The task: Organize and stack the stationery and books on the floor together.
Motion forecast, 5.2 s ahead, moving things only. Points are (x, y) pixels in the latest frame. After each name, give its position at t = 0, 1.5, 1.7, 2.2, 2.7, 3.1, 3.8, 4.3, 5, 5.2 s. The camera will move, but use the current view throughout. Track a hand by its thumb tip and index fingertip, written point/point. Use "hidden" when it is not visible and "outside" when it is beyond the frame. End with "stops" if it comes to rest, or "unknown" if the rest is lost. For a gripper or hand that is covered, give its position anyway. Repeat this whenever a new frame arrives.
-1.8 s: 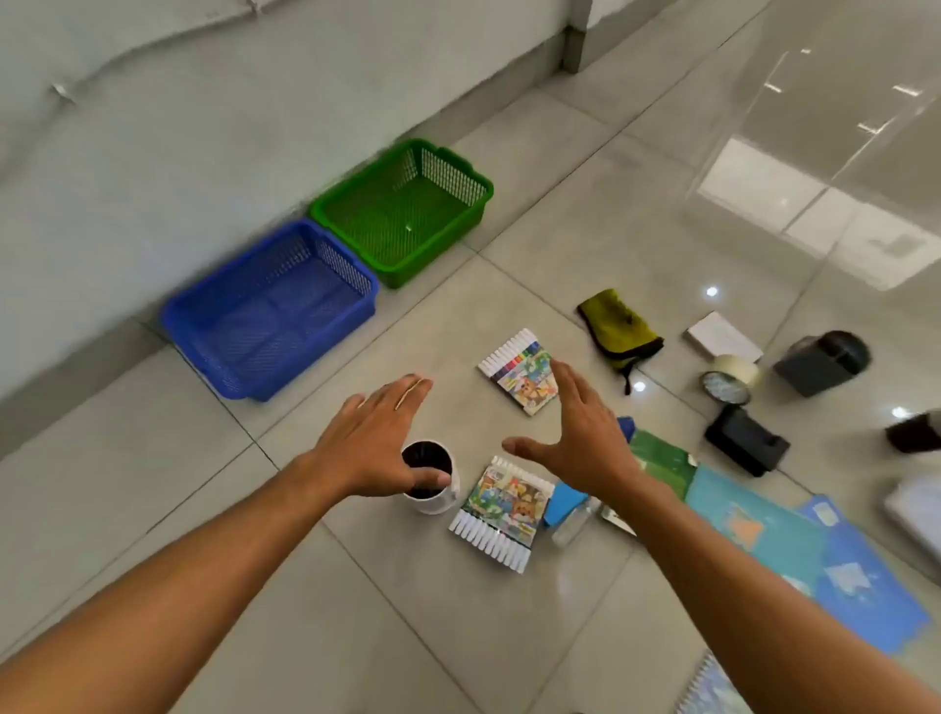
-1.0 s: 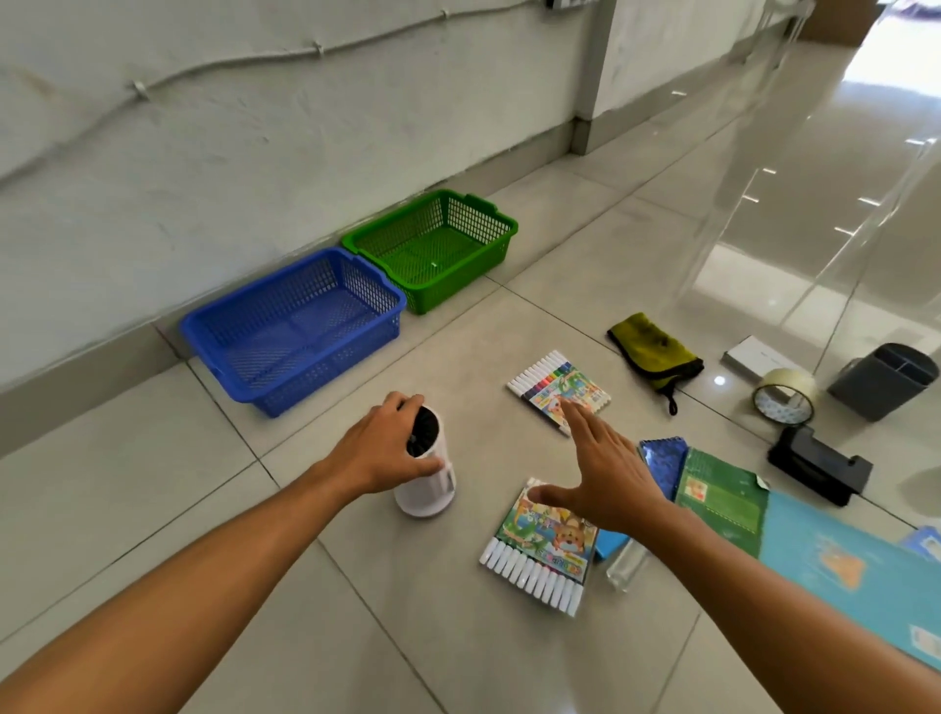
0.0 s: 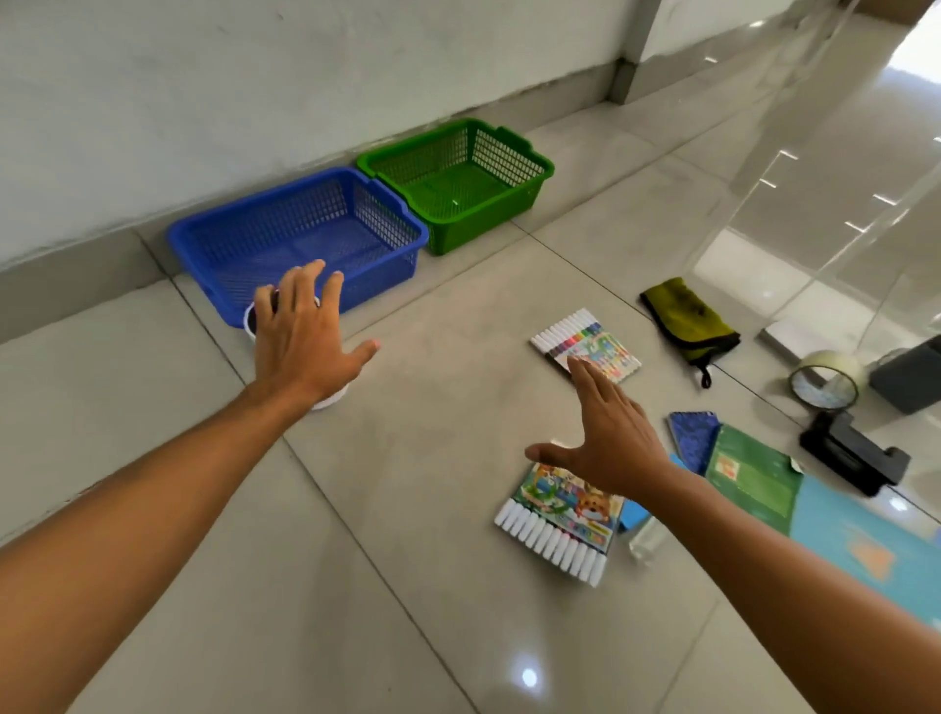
large marker pack with cartoon cover: (565, 515) (501, 462) (456, 389) (405, 316) (399, 350) (388, 344) (374, 338) stops
small colorful marker pack: (585, 349) (585, 349) (585, 349) (585, 349) (585, 349) (585, 349) (585, 349) (564, 356) (404, 360) (400, 360)
small clear spray bottle: (648, 539) (610, 458) (600, 363) (479, 283) (435, 306) stops
blue plastic pencil case: (635, 511) (635, 511) (635, 511) (635, 511) (635, 511) (635, 511) (635, 511) (621, 496) (476, 420) (466, 423)
left hand: (376, 347)/(333, 279) (498, 407)/(498, 393) (446, 331)/(450, 319) (381, 276)/(395, 286) (379, 313)/(375, 300) (422, 368)/(404, 316) (631, 393)/(590, 315) (559, 400)/(555, 381) (370, 394)/(382, 351) (405, 398)/(416, 346)
right hand: (524, 446)/(574, 351) (616, 476)/(611, 435) (613, 374)/(597, 335) (486, 288)/(481, 260) (438, 305)/(429, 280) (470, 312)/(449, 256) (672, 471)/(653, 415) (650, 499)/(638, 464) (499, 432)/(508, 412) (511, 440)/(501, 401)

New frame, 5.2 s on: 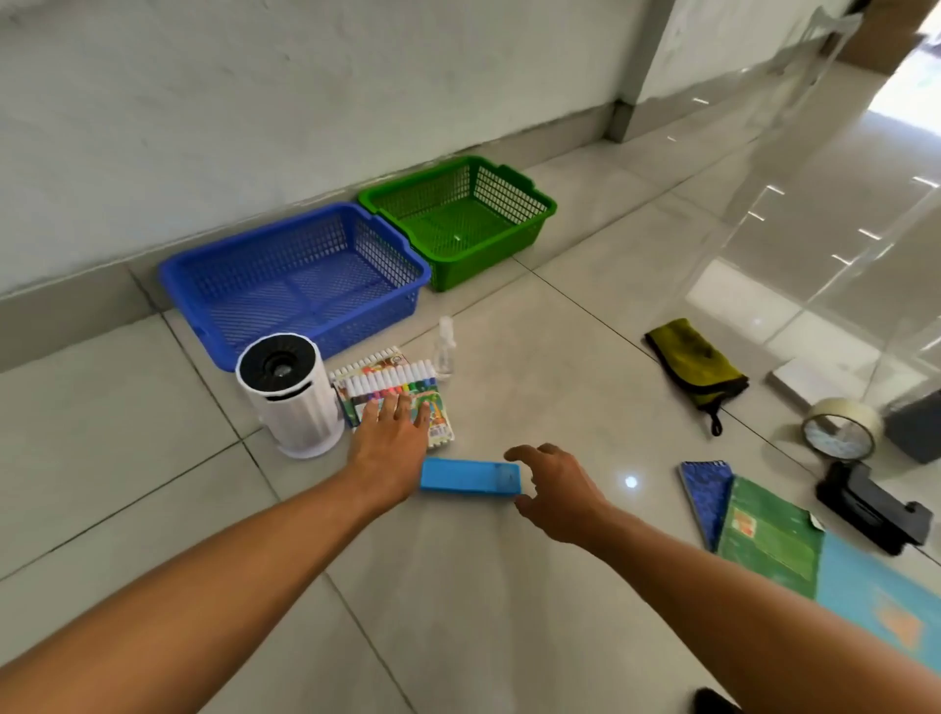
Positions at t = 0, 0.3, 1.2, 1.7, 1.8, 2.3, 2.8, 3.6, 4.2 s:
green book: (770, 537) (770, 537) (770, 537) (780, 552) (779, 550) (761, 558) (758, 551) (387, 435) (390, 442)
cloud-patterned spiral notebook: outside outside outside outside outside outside outside (531, 581) (439, 626)
left hand: (406, 450)/(418, 393) (502, 467)/(501, 430) (851, 608)/(754, 501) (839, 660)/(731, 519) (823, 656)/(735, 511) (768, 592)/(694, 505) (741, 581)/(719, 540) (373, 482)/(351, 449) (404, 460)/(385, 454)
right hand: (519, 496)/(507, 453) (608, 525)/(604, 473) outside outside outside outside outside (568, 563)/(567, 550) (541, 542)/(556, 525)

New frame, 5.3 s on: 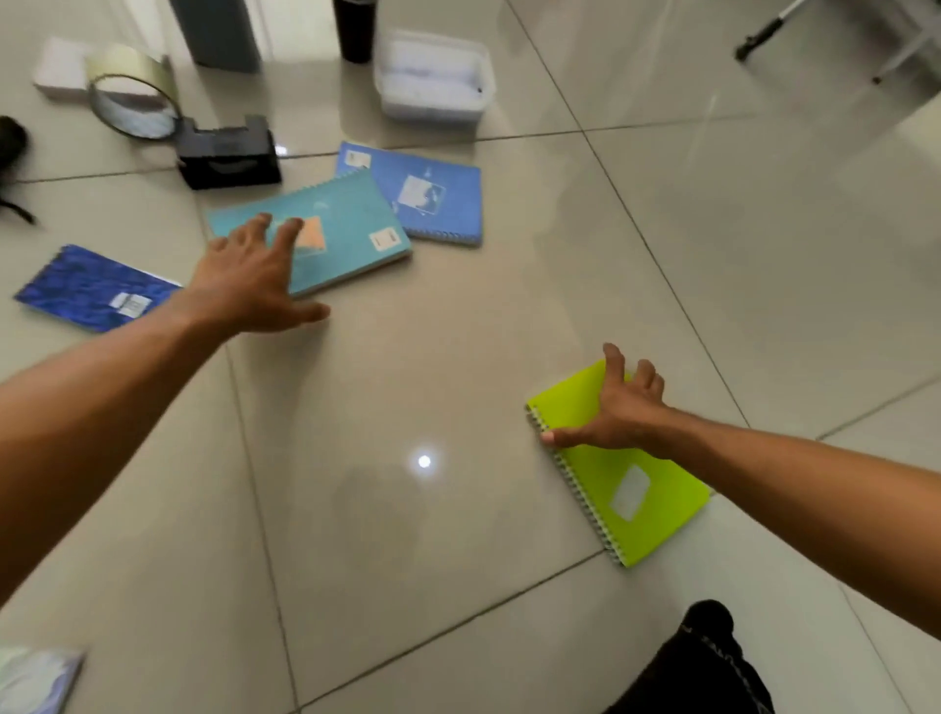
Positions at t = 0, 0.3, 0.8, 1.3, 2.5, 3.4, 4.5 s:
teal spiral notebook: (312, 236) (297, 236) (296, 305) (295, 335) outside hidden outside
lime green spiral notebook: (620, 461) (576, 434) (432, 408) (415, 369) outside outside outside
light blue spiral notebook: (418, 194) (418, 194) (418, 194) (418, 194) (418, 194) (418, 194) (409, 239)
left hand: (330, 312)/(298, 219) (297, 289)/(296, 247) (290, 325)/(280, 293) (240, 311)/(223, 292) outside (212, 301)/(177, 232) (199, 304)/(147, 224)
right hand: (540, 440)/(613, 346) (500, 396)/(582, 338) (382, 336)/(432, 329) (397, 273)/(425, 277) outside (359, 247)/(336, 145) (364, 264)/(339, 191)

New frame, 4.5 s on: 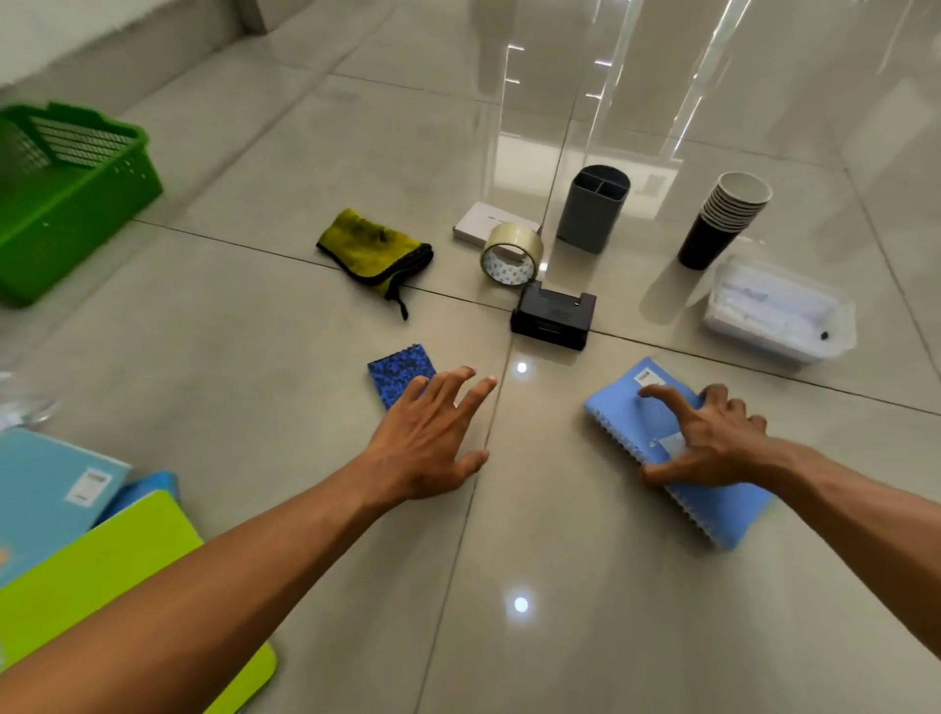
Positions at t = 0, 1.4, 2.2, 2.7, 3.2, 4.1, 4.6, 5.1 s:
light blue spiral notebook: (679, 449) (40, 569) outside outside outside outside outside hidden
small dark blue notepad: (403, 377) (403, 377) (403, 377) (400, 399) (234, 424) (182, 432) stops
left hand: (491, 447)/(492, 370) outside (87, 514)/(57, 434) (92, 482)/(67, 403) outside (93, 438)/(75, 368) (210, 364)/(195, 321) (386, 230)/(361, 176)
right hand: (639, 473)/(644, 391) (236, 568)/(215, 440) (327, 465)/(311, 367) (369, 419)/(358, 360) (186, 439)/(193, 379) (253, 377)/(247, 317) (413, 295)/(402, 228) (467, 244)/(456, 168)

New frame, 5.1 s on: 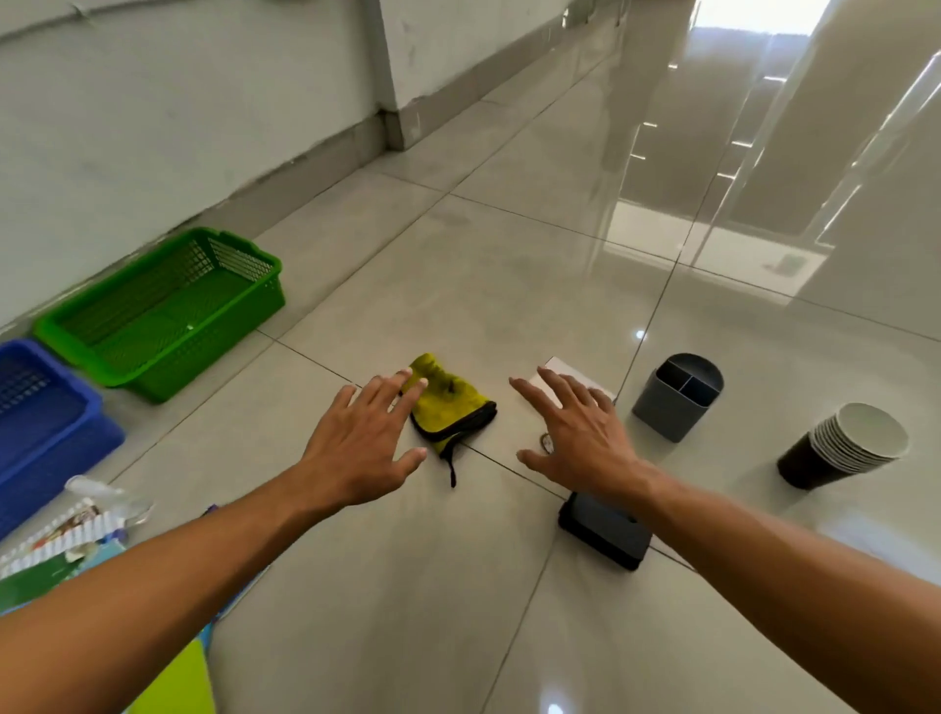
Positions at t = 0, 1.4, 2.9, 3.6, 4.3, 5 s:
yellow cloth with black trim: (447, 403) (209, 372) hidden (227, 374) stops
roll of clear tape: hidden (333, 380) (309, 395) stops
flat white box: (573, 377) (573, 377) (571, 398) (422, 340) (287, 324) (282, 330)
black tape dispenser: (604, 529) hidden (604, 510) (459, 428) (294, 450) (301, 449)
left hand: (429, 447)/(420, 376) (209, 376)/(219, 340) (559, 435)/(589, 364) (429, 368)/(421, 316) (307, 343)/(280, 309) (398, 314)/(384, 283)
right hand: (515, 449)/(517, 370) (317, 398)/(321, 364) (591, 553)/(610, 462) (462, 455)/(448, 410) (315, 460)/(285, 436) (373, 385)/(390, 346)

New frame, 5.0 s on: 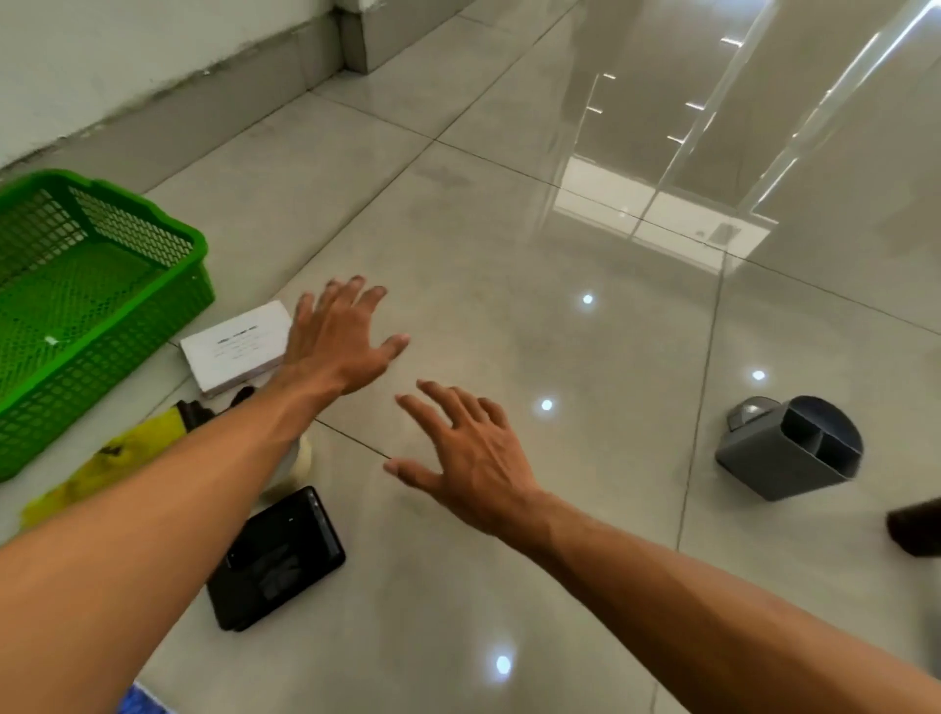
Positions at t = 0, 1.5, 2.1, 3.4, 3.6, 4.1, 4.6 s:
gray pen holder: (788, 448) (861, 492) (679, 399) (291, 424) stops
translucent white plastic container: hidden outside (770, 548) (410, 446) stops
stack of paper cups: (916, 527) (916, 527) (916, 527) (916, 527) (916, 527) (916, 527) (938, 502)
left hand: (407, 332)/(380, 282) (783, 506)/(824, 403) (567, 411)/(608, 345) (324, 385)/(272, 282) (370, 369)/(335, 263) (677, 419)/(689, 320) (801, 497)/(837, 406)
right hand: (388, 459)/(405, 389) outside (728, 601)/(710, 468) (403, 552)/(369, 425) (456, 557)/(419, 418) (733, 538)/(747, 411) outside

